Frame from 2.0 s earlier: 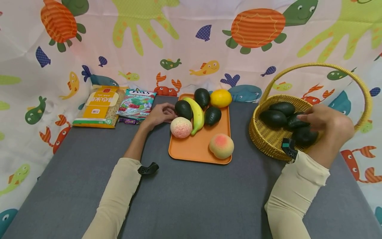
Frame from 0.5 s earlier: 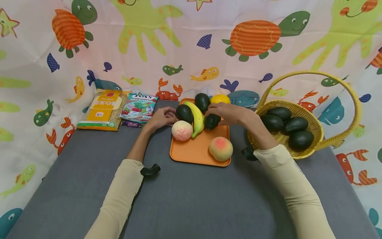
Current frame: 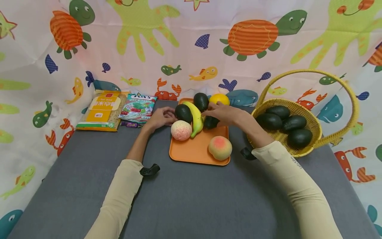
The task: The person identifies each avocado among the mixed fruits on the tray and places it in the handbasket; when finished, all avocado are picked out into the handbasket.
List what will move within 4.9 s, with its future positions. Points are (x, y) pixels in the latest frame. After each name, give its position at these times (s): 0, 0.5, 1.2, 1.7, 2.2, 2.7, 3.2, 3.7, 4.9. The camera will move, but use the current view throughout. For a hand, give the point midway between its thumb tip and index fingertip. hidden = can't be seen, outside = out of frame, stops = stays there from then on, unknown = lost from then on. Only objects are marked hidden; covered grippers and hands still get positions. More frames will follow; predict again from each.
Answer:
dark green avocado: (211, 121) (212, 121) (223, 112) (251, 110) (268, 114) (262, 126) stops
right hand: (211, 123) (212, 123) (218, 115) (244, 110) (263, 115) (257, 122) (259, 123) (259, 118) (212, 97)

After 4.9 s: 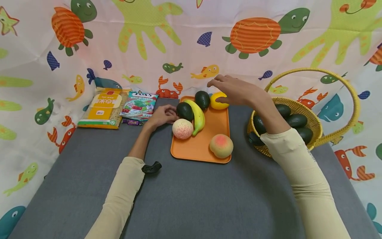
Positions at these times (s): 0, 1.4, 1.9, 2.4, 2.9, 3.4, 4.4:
dark green avocado: (202, 100) (202, 102) (202, 98) (203, 90) (217, 89) (253, 95) (282, 137)
right hand: (214, 95) (202, 105) (202, 102) (200, 93) (213, 90) (247, 90) (280, 124)

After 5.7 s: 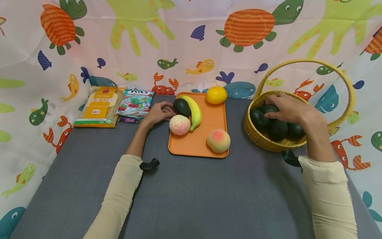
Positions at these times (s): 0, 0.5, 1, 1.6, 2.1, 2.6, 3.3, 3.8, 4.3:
dark green avocado: (181, 108) (181, 108) (181, 108) (181, 108) (182, 108) (184, 109) (191, 94) (218, 88) (261, 108)
right hand: (266, 111) (246, 103) (212, 95) (184, 98) (181, 107) (184, 109) (194, 96) (220, 87) (260, 109)

